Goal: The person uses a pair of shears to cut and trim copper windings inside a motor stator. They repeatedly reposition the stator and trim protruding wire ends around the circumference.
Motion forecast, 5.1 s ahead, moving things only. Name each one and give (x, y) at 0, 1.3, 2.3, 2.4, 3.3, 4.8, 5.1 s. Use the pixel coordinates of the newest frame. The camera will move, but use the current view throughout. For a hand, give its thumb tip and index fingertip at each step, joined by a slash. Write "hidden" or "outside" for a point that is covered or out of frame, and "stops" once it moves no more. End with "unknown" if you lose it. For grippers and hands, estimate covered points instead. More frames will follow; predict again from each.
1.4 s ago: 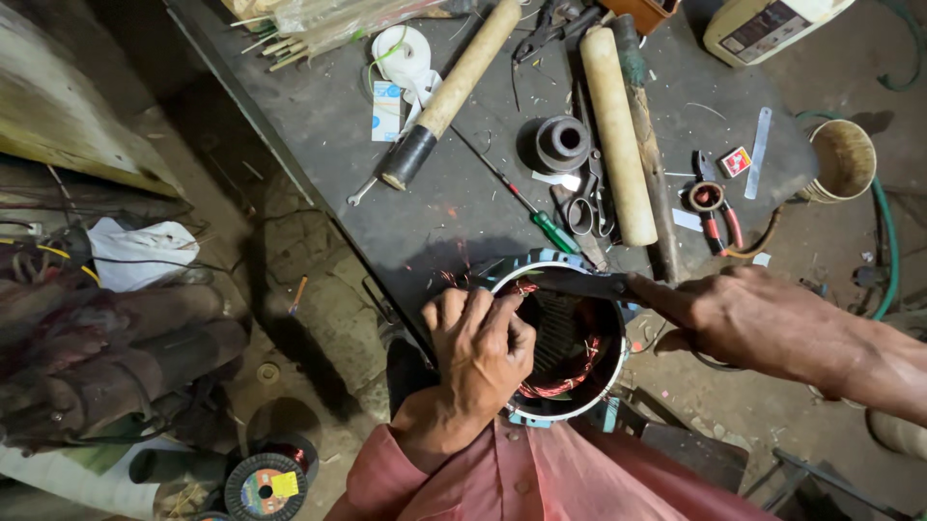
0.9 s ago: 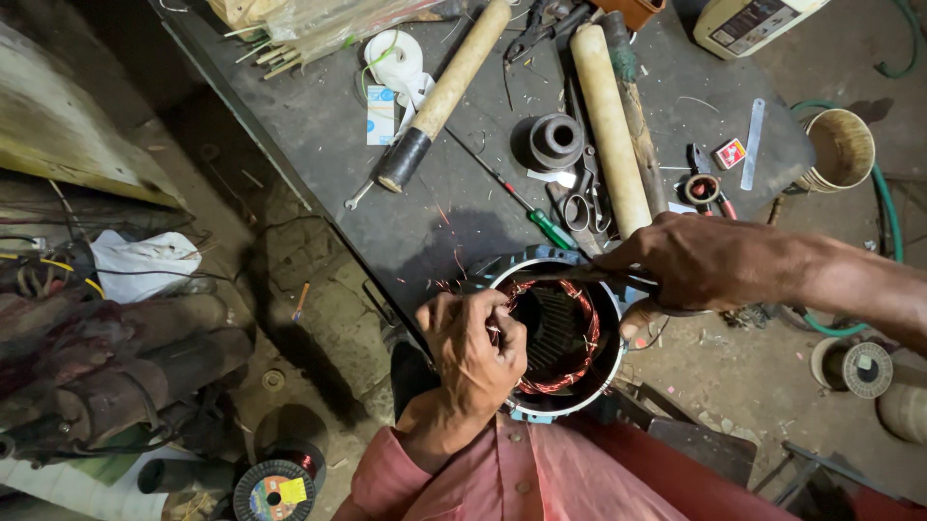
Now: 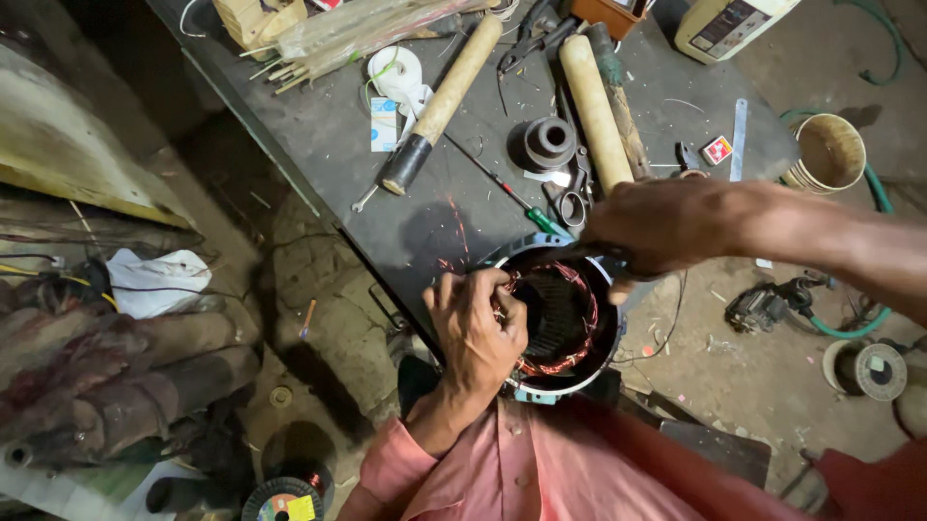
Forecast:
large metal shears: (577, 250) (602, 222) (601, 228) (608, 222) (608, 287) (643, 285) (655, 264)
blue motor stator with copper windings: (545, 320) (561, 333) (544, 329) (547, 322) (539, 314) (547, 315) (555, 318)
left hand: (504, 291)/(503, 277) (541, 311)/(553, 273) (508, 304)/(503, 271) (514, 298)/(503, 264) (503, 286)/(501, 254) (517, 290)/(529, 255) (532, 292)/(543, 251)
right hand: (613, 300)/(606, 272) (552, 280)/(627, 209) (555, 278)/(626, 221) (562, 274)/(631, 216) (635, 345)/(612, 268) (647, 342)/(664, 271) (623, 326)/(677, 257)

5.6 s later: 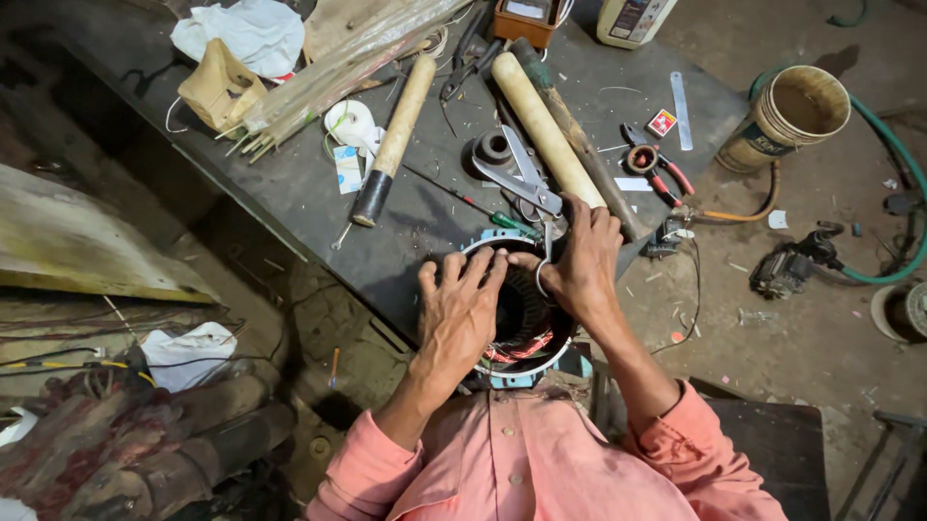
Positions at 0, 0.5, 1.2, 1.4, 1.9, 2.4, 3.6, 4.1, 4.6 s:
large metal shears: (543, 200) (548, 199) (548, 198) (548, 197) (553, 200) (560, 199) (591, 196) (626, 259) (627, 256)
left hand: (490, 290)/(500, 249) (491, 290)/(500, 248) (492, 289)/(493, 247) (491, 288)/(494, 246) (498, 290)/(499, 248) (498, 294)/(504, 251) (467, 290)/(473, 255) (480, 289)/(467, 253) (479, 288)/(471, 249)
right hand: (510, 258)/(568, 192) (510, 265)/(570, 191) (512, 262)/(572, 195) (513, 262)/(570, 193) (513, 260)/(571, 192) (525, 246)/(573, 196) (545, 247)/(595, 187) (664, 309)/(646, 251) (675, 304)/(632, 240)

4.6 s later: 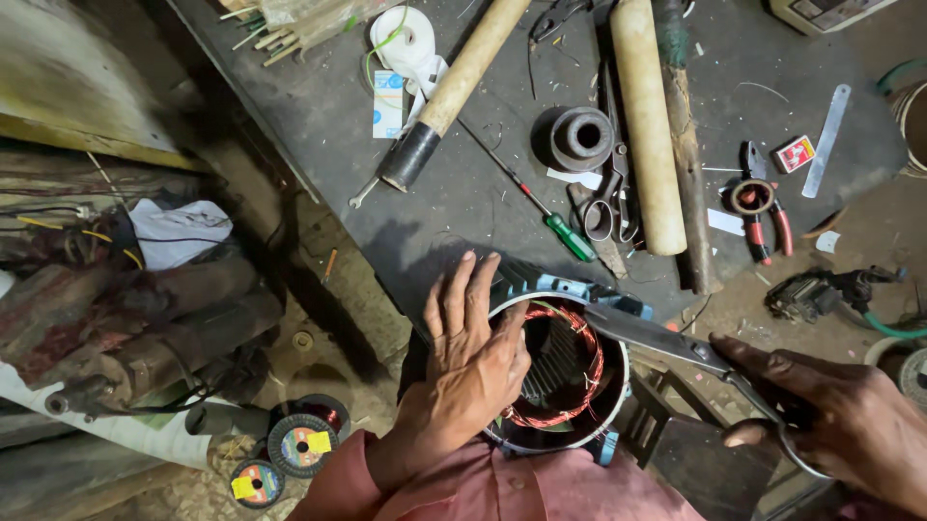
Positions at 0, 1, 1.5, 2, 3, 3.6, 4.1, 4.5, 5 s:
large metal shears: (701, 353) (691, 356) (674, 339) (666, 354) (640, 337) (637, 336) (738, 371) (716, 301) (619, 228)
left hand: (517, 342)/(520, 294) (518, 339)/(538, 297) (503, 342)/(499, 319) (507, 338)/(503, 314) (509, 334)/(505, 311) (508, 336)/(506, 312) (521, 338)/(523, 308) (524, 332)/(531, 301) (480, 404)/(459, 320)
right hand: (738, 438)/(717, 336) (734, 447)/(712, 346) (717, 434)/(689, 331) (698, 437)/(705, 363) (675, 418)/(719, 404) (674, 415)/(730, 412) (756, 454)/(735, 341) (680, 370)/(731, 279) (605, 303)/(596, 202)

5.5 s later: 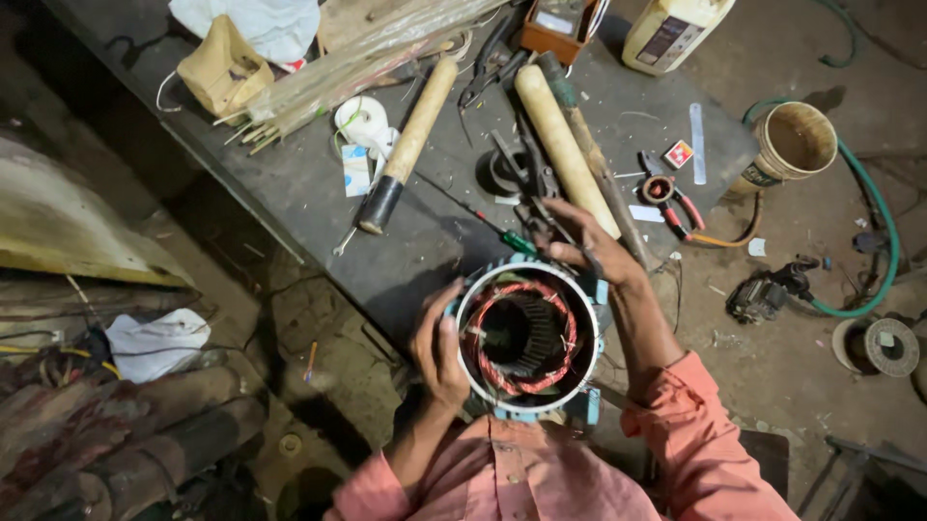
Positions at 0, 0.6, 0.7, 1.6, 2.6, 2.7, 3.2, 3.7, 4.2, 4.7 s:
large metal shears: (533, 200) (653, 293) (651, 295) (650, 293) (601, 329) (600, 328) (592, 317) (583, 303) (588, 306) (575, 281)
left hand: (447, 317)/(458, 285) (525, 246)/(534, 240) (525, 251)/(521, 234) (509, 296)/(517, 275) (500, 306)/(497, 279) stops
right hand: (531, 248)/(517, 192) (608, 323)/(641, 287) (605, 321)/(644, 283) (603, 334)/(663, 283) (621, 395)/(614, 316) (619, 398)/(617, 319) (621, 375)/(608, 306) (616, 349)/(601, 291) (632, 336)/(656, 335) (601, 320)/(608, 307)

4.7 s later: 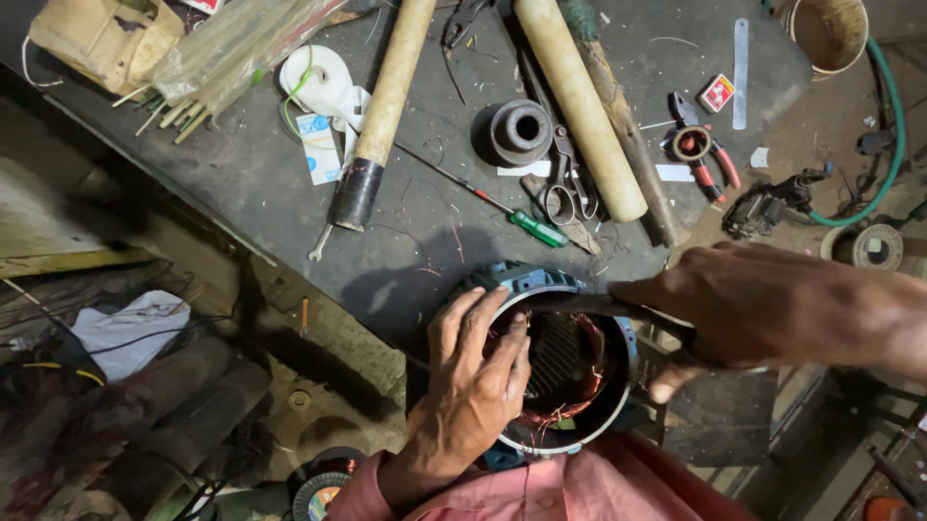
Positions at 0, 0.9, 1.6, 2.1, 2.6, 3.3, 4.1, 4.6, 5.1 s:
large metal shears: (616, 305) (731, 312) (601, 268) (600, 261) (598, 252) (602, 268) (605, 270) (606, 272) (612, 280)
left hand: (523, 343)/(520, 317) (532, 347)/(533, 312) (554, 343)/(560, 310) (549, 347)/(556, 313) (553, 347)/(556, 304) (554, 357)/(560, 313) (556, 358)/(569, 315) (553, 363)/(566, 325) (558, 361)/(574, 324)
right hand: (655, 368)/(654, 331) (709, 390)/(736, 290) (553, 318)/(615, 247) (558, 315)/(603, 249) (561, 307)/(600, 243) (564, 318)/(599, 252) (570, 323)/(599, 253) (569, 323)/(605, 256) (573, 329)/(606, 257)

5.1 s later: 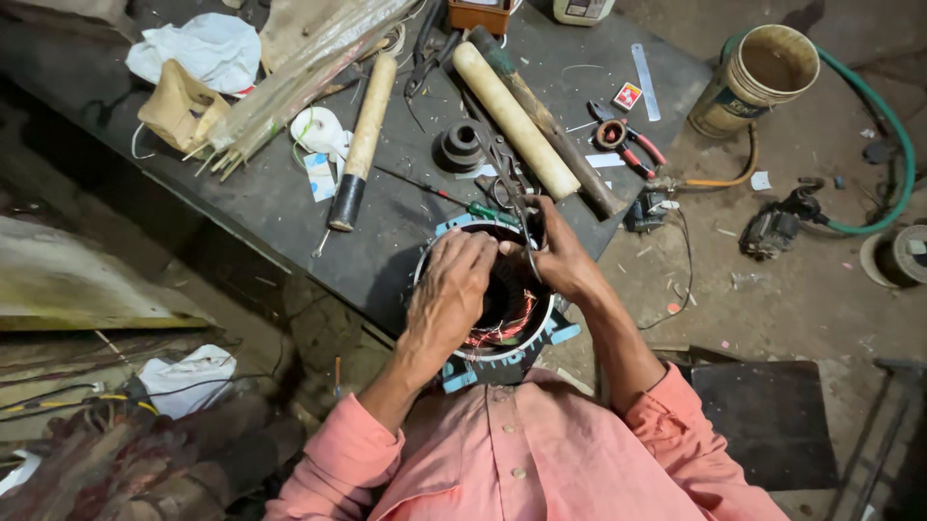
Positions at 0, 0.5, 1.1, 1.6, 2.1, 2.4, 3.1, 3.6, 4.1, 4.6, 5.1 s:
large metal shears: (519, 203) (520, 199) (521, 204) (520, 198) (520, 199) (521, 199) (520, 203) (529, 210) (616, 214) (579, 271) (569, 258)
blue motor stator with copper windings: (487, 292) (487, 291) (484, 292) (483, 293) (482, 290) (481, 291) (488, 292) (489, 292) (486, 289) (483, 283) (478, 275)
left hand: (480, 265)/(488, 234) (483, 262)/(487, 246) (483, 231)/(487, 212) (485, 267)/(491, 222) (486, 266)/(487, 228) (493, 256)/(496, 221) (494, 252)/(492, 249) (474, 256)/(481, 233) (479, 249)/(484, 236) (453, 270)/(456, 240) (448, 274)/(452, 236)
right hand: (493, 244)/(515, 189) (486, 242)/(515, 188) (489, 240)/(516, 190) (491, 239)/(516, 191) (491, 241)/(520, 191) (488, 240)/(515, 189) (487, 236)/(513, 189) (492, 230)/(522, 183) (578, 253)/(611, 212) (604, 325)/(600, 262) (597, 302)/(579, 238)

